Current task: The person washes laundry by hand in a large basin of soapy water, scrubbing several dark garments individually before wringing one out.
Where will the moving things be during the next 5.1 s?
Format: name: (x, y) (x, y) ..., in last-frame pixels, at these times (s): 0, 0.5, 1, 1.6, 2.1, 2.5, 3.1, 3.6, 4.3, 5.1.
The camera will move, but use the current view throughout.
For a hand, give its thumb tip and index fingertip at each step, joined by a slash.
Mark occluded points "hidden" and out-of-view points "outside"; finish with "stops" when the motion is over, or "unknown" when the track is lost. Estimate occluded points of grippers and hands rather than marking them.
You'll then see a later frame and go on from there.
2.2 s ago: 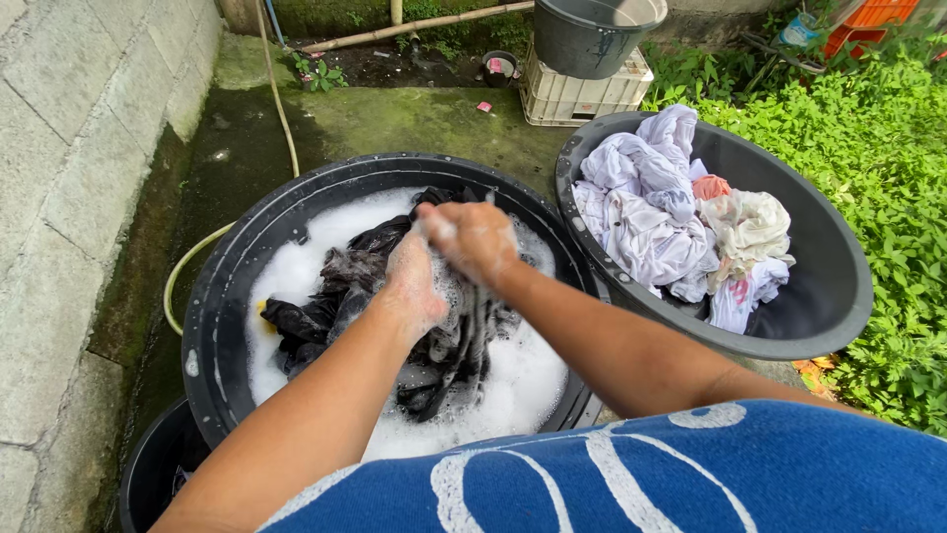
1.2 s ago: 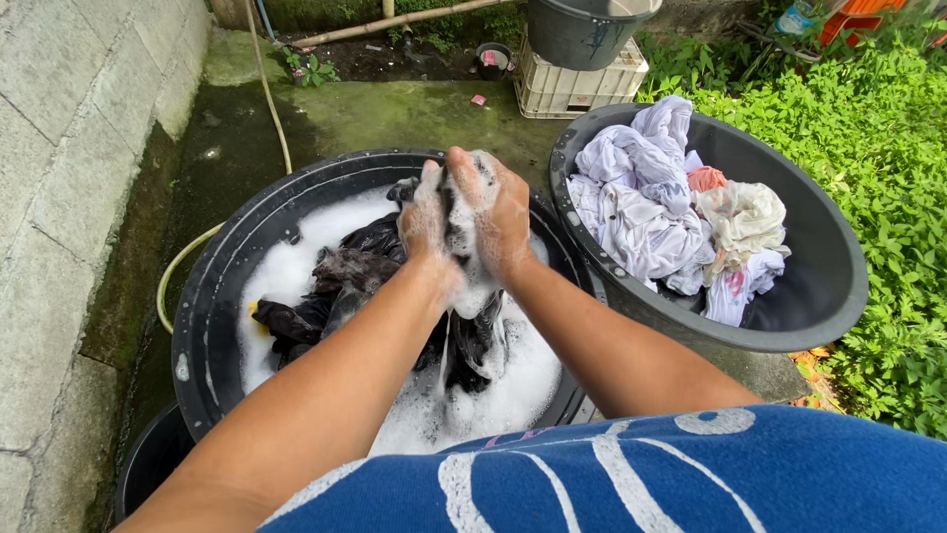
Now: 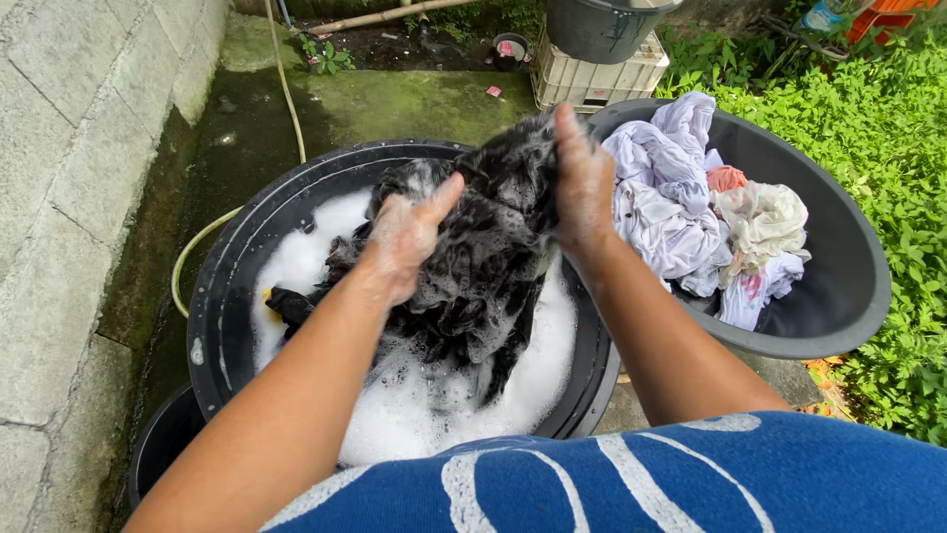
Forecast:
dark gray soapy garment: (481, 244) (469, 260) (480, 246) (483, 194) (467, 318) (469, 313) (456, 300) (470, 305) (485, 263) (465, 286)
left hand: (455, 195)/(457, 222) (437, 157)/(449, 160) (448, 155)/(468, 168) (409, 99)/(421, 115) (428, 222)/(441, 228) (408, 201)/(465, 199) (403, 149)/(413, 181) (424, 184)/(436, 199) (463, 247)/(432, 251) (385, 203)/(412, 215)
right hand: (562, 104)/(536, 136) (492, 170)/(512, 133) (496, 166)/(499, 159) (561, 76)/(550, 87) (465, 227)/(482, 188) (434, 197)/(433, 201) (470, 226)/(452, 189) (424, 184)/(448, 206) (488, 110)/(492, 145) (425, 205)/(455, 224)

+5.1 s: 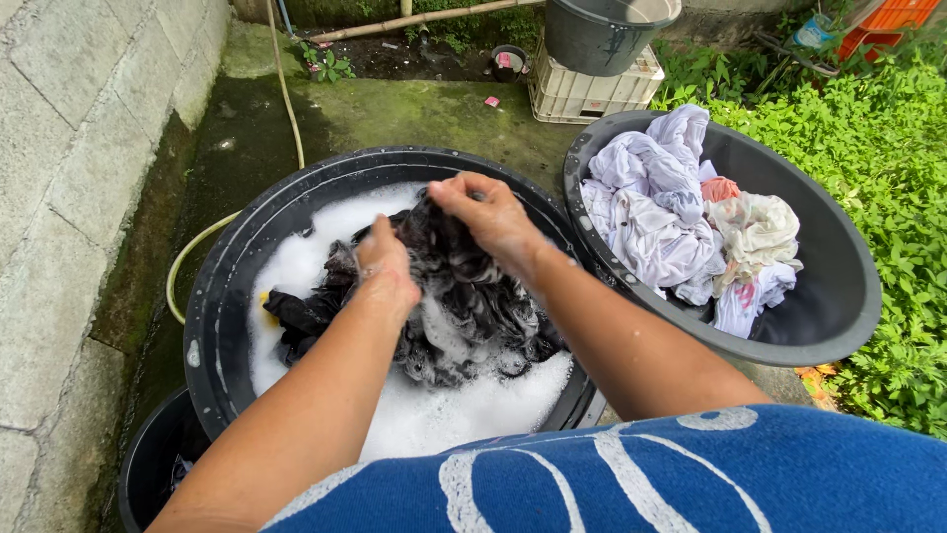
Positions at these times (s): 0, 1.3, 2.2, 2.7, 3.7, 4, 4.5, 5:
dark gray soapy garment: (459, 289) (405, 183) (397, 169) (396, 256) (408, 298) (414, 288) (455, 268) (438, 294)
left hand: (380, 206)/(407, 219) (365, 87)/(426, 87) (225, 115)/(324, 83) (378, 220)/(416, 227) (376, 272)/(387, 278) (415, 241)/(415, 239) (450, 162)/(438, 153) (428, 202)/(457, 232)
right hand: (419, 208)/(449, 227) (490, 196)/(486, 211) (537, 96)/(515, 129) (464, 218)/(458, 222) (465, 409)/(478, 372) (478, 348)/(490, 337) (477, 246)/(496, 216) (438, 191)/(446, 217)

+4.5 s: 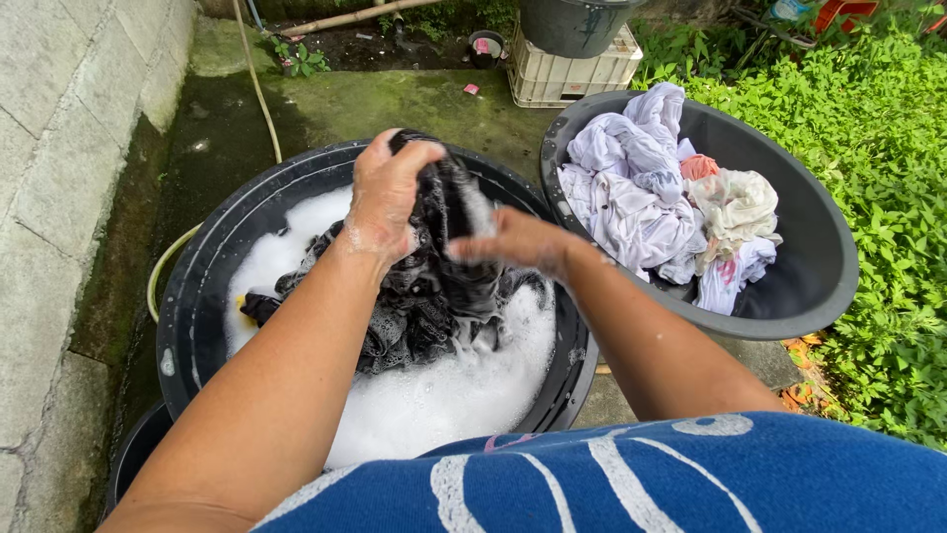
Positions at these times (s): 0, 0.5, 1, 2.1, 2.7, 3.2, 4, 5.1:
dark gray soapy garment: (441, 259) (425, 286) (420, 275) (408, 298) (404, 237) (372, 255) stops
left hand: (429, 152)/(419, 143) (411, 194)/(443, 223) (382, 184)/(385, 194) (401, 247)/(335, 191) (383, 155)/(353, 133) (397, 193)/(418, 211) (411, 208)/(399, 246) (444, 239)/(460, 258)
right hand: (462, 237)/(482, 206) (419, 182)/(430, 208) (459, 248)/(461, 244) (459, 285)/(461, 279) (435, 294)/(441, 277) (414, 202)/(423, 209) (411, 215)/(416, 220) (419, 207)/(431, 229)

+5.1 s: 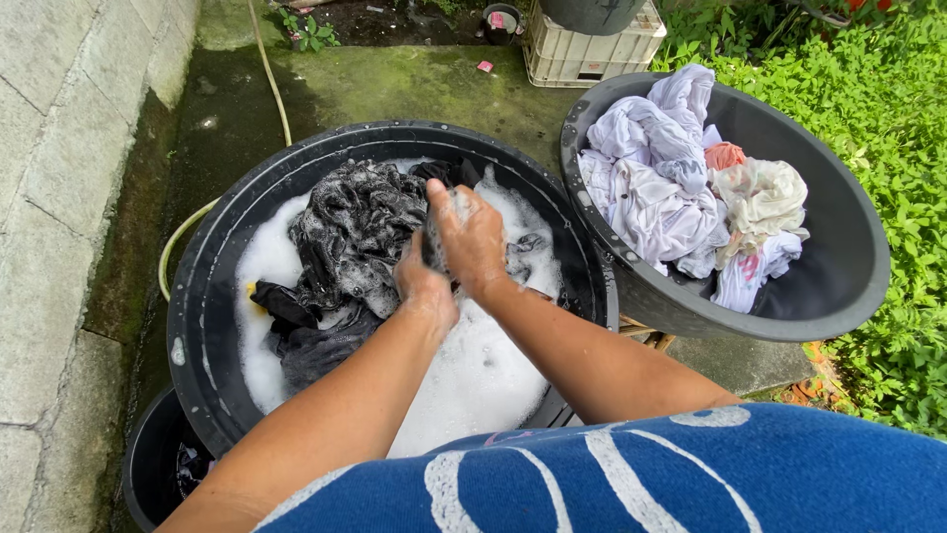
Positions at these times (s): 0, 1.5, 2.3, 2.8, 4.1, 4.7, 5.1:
dark gray soapy garment: (377, 237) (450, 270) (453, 247) (467, 122) (440, 119) (464, 140) (477, 159)
left hand: (452, 225)/(468, 245) (473, 357)/(464, 294) (494, 335)/(422, 255) (372, 99)/(401, 75) (395, 135)/(407, 119) (420, 120)/(411, 103) (436, 163)/(450, 147)
right hand: (427, 192)/(439, 214) (488, 347)/(478, 283) (461, 226)/(446, 187) (585, 144)/(515, 160) (586, 117)/(504, 135) (513, 143)/(446, 158) (553, 118)/(489, 117)

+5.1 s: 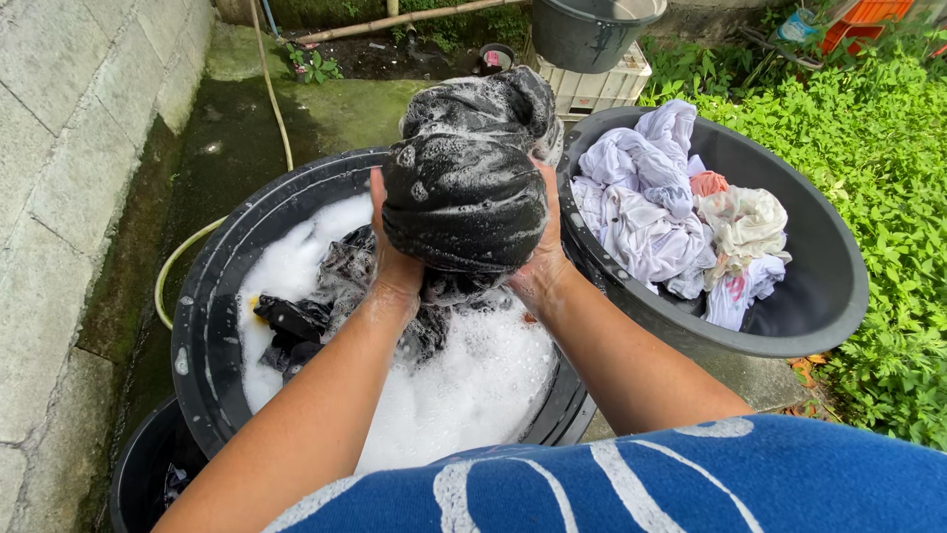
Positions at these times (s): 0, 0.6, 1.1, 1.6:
dark gray soapy garment: (466, 185) (454, 182) (450, 239) (475, 288)
left hand: (429, 188)/(442, 174) (412, 176)/(404, 160) (403, 229)/(441, 240) (460, 249)/(479, 260)
right hand: (535, 150)/(477, 148) (516, 131)/(462, 150) (482, 206)/(453, 216) (543, 244)/(500, 264)

